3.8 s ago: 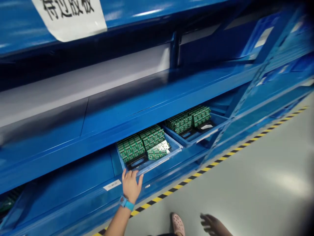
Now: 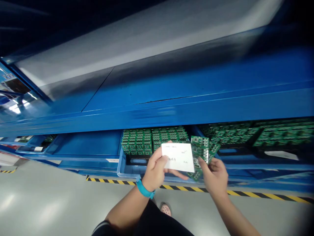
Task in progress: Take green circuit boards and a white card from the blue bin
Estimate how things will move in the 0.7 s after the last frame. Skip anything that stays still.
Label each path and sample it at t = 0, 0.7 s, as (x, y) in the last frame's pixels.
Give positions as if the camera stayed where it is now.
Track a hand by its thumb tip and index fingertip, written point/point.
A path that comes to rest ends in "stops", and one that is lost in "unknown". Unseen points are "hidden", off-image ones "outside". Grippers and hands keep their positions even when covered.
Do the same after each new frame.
white paper card: (178, 157) (187, 161)
left hand: (167, 156)/(168, 141) (170, 155)/(179, 149)

